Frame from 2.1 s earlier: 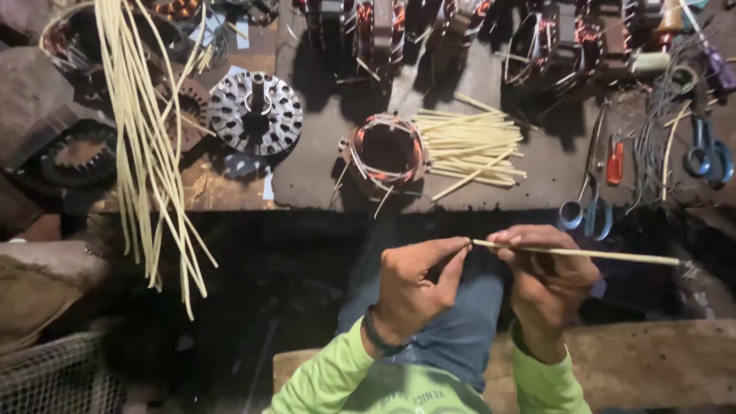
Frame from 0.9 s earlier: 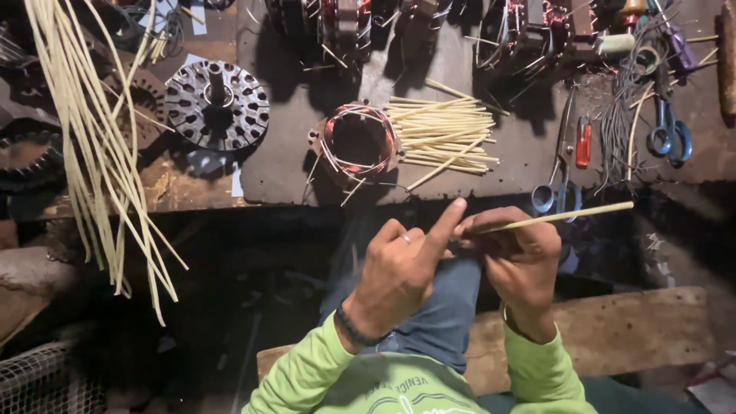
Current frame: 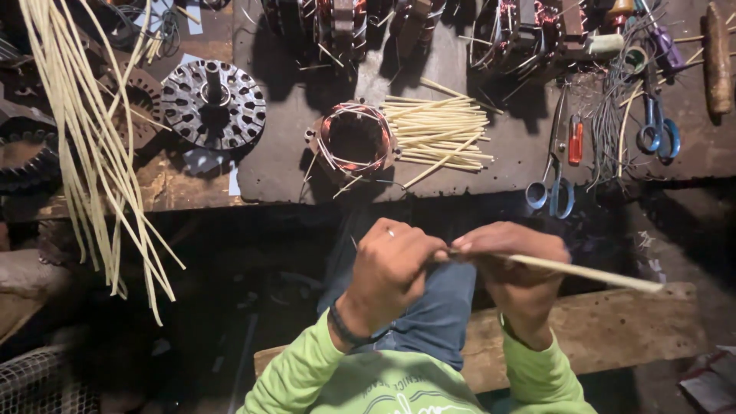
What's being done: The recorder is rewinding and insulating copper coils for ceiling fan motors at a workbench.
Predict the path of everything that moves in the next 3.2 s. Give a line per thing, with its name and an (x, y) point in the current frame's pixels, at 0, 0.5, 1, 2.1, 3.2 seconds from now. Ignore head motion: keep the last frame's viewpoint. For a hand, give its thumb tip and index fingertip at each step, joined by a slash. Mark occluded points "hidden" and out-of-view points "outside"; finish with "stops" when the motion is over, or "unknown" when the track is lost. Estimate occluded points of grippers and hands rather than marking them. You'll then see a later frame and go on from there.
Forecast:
cream insulation sleeve: (560, 267) (583, 309) (577, 312) (582, 306) (550, 300)
left hand: (430, 259)/(441, 251) (461, 272)/(454, 258) (462, 274)/(444, 268) (465, 270)/(464, 264) (446, 254)/(431, 244)
right hand: (467, 253)/(468, 248) (483, 269)/(488, 265) (478, 263)/(482, 264) (488, 261)/(496, 263) (480, 260)/(483, 257)

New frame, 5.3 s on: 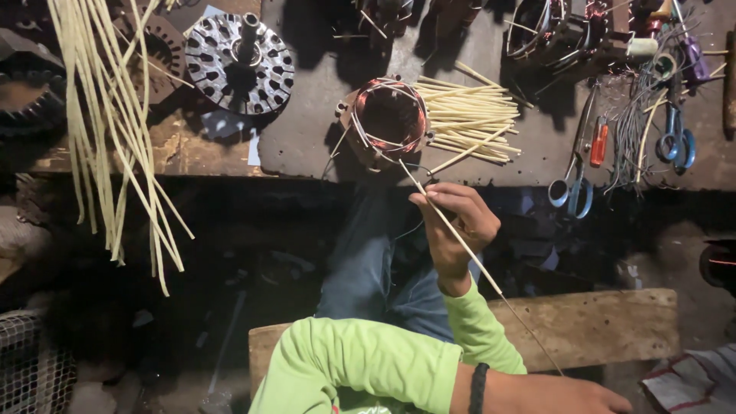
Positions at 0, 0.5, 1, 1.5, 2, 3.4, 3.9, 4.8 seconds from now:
copper-wound stator with lead wires: (389, 117) (389, 117) (389, 117) (389, 117) (369, 114) stops
cream insulation sleeve: (455, 233) (449, 224) (448, 215) (436, 171) stops
cream insulation sleeve: hidden hidden hidden hidden (485, 148) (523, 194) (565, 219) (550, 208)
right hand: (414, 196)/(433, 192) (412, 186)/(423, 181) (411, 178)/(423, 175) (439, 237)/(434, 227) (476, 175)/(461, 153) (497, 184)/(489, 178) (496, 216)/(494, 204) (480, 203)/(475, 200)

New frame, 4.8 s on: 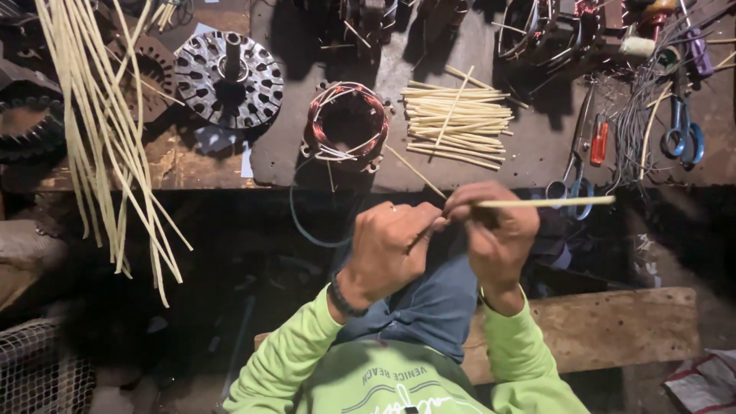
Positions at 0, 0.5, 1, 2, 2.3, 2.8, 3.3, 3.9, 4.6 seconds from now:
cream insulation sleeve: (531, 204) (560, 223) (547, 219) (564, 258) (548, 270) (564, 263) (579, 280) (591, 262) (605, 284)
left hand: (437, 223)/(435, 223) (432, 217)/(435, 221) (438, 221)/(438, 221) (441, 241)/(444, 230) (435, 244)/(436, 246) (446, 239)/(448, 235) (471, 256)/(455, 244) (473, 245)/(462, 237) (474, 246)/(452, 246)
right hand: (463, 203)/(458, 200) (483, 202)/(484, 200) (472, 205)/(477, 200) (480, 230)/(489, 227) (462, 246)/(474, 238) (480, 245)/(483, 233) (488, 245)/(496, 242) (503, 230)/(511, 233) (499, 237)/(508, 234)

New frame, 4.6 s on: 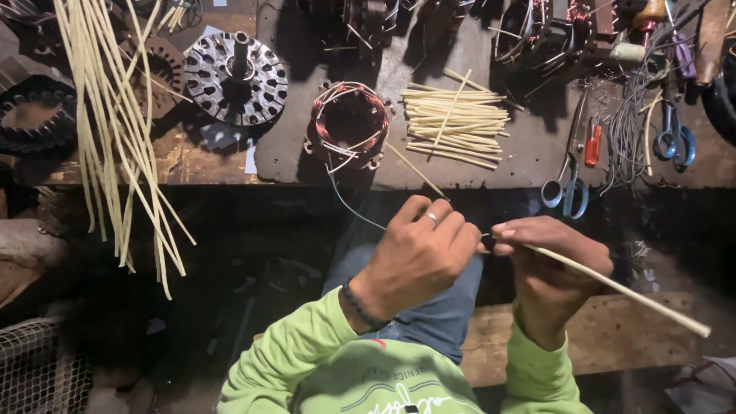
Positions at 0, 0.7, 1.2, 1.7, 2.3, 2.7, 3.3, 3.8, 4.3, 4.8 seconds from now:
cream insulation sleeve: (607, 281) (571, 249) (595, 268) (601, 236) (569, 250) (551, 309) (444, 241) (423, 229) (426, 229) (416, 220)
left hand: (478, 244)/(458, 244) (456, 237)/(457, 229) (459, 224)/(453, 220) (456, 242)/(470, 227) (456, 229)/(453, 215) (527, 305)/(559, 277) (562, 406)/(571, 394) (565, 412)/(573, 399) (571, 410)/(577, 396) (573, 412)/(584, 397)
right hand: (504, 236)/(512, 232) (493, 223)/(495, 225) (493, 228)/(500, 225) (487, 231)/(495, 228) (473, 228)/(485, 224) (471, 249)/(462, 239) (405, 197)/(416, 190) (388, 192)/(399, 184) (389, 196)/(407, 182) (389, 189)/(394, 180)

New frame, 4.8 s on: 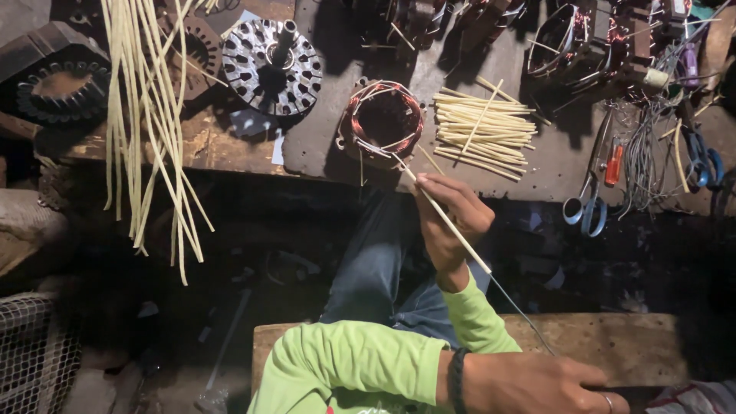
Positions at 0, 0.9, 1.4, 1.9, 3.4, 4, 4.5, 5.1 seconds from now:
copper-wound stator with lead wires: (385, 118) (385, 118) (376, 122) (371, 124) stops
cream insulation sleeve: (447, 222) (429, 182) stops
cream insulation sleeve: (482, 118) (482, 118) (488, 106) (512, 109) (505, 192) (597, 191) (551, 194) (543, 218)
left hand: outside/(590, 406) (379, 167)/(408, 62) (355, 165)/(349, 53) (375, 198)/(384, 190) (453, 238)/(452, 210) (454, 227)/(458, 219) stops
right hand: (414, 188)/(423, 179) (447, 214)/(430, 215) (463, 133)/(489, 119) (494, 159)/(511, 141) (456, 217)/(455, 213) (518, 203)/(523, 195) (481, 212)/(489, 204) (476, 227)/(478, 219)

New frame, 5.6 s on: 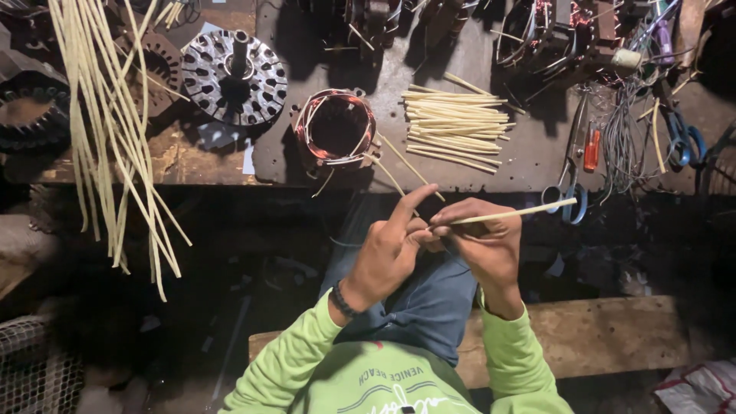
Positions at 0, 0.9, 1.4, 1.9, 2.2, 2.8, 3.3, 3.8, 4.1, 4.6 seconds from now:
cream insulation sleeve: (504, 215) (529, 226) (532, 228) (510, 230) (516, 225) (534, 236) (542, 244) (501, 229) (485, 257) (425, 242)
left hand: (425, 233)/(433, 186) (423, 235)/(419, 234) (420, 235)/(419, 232) (423, 234)/(419, 226) (417, 235)/(419, 223) (427, 240)/(424, 225) (423, 224)/(418, 212) (404, 209)/(404, 197) (463, 269)/(490, 235) (500, 360)/(503, 343)
right hand: (446, 232)/(444, 220) (457, 228)/(453, 217) (459, 224)/(454, 216) (449, 229)/(446, 218) (443, 228)/(445, 218) (459, 231)/(455, 222) (465, 218)/(465, 217) (430, 206)/(429, 202) (394, 219)/(404, 204) (379, 207)/(391, 197)

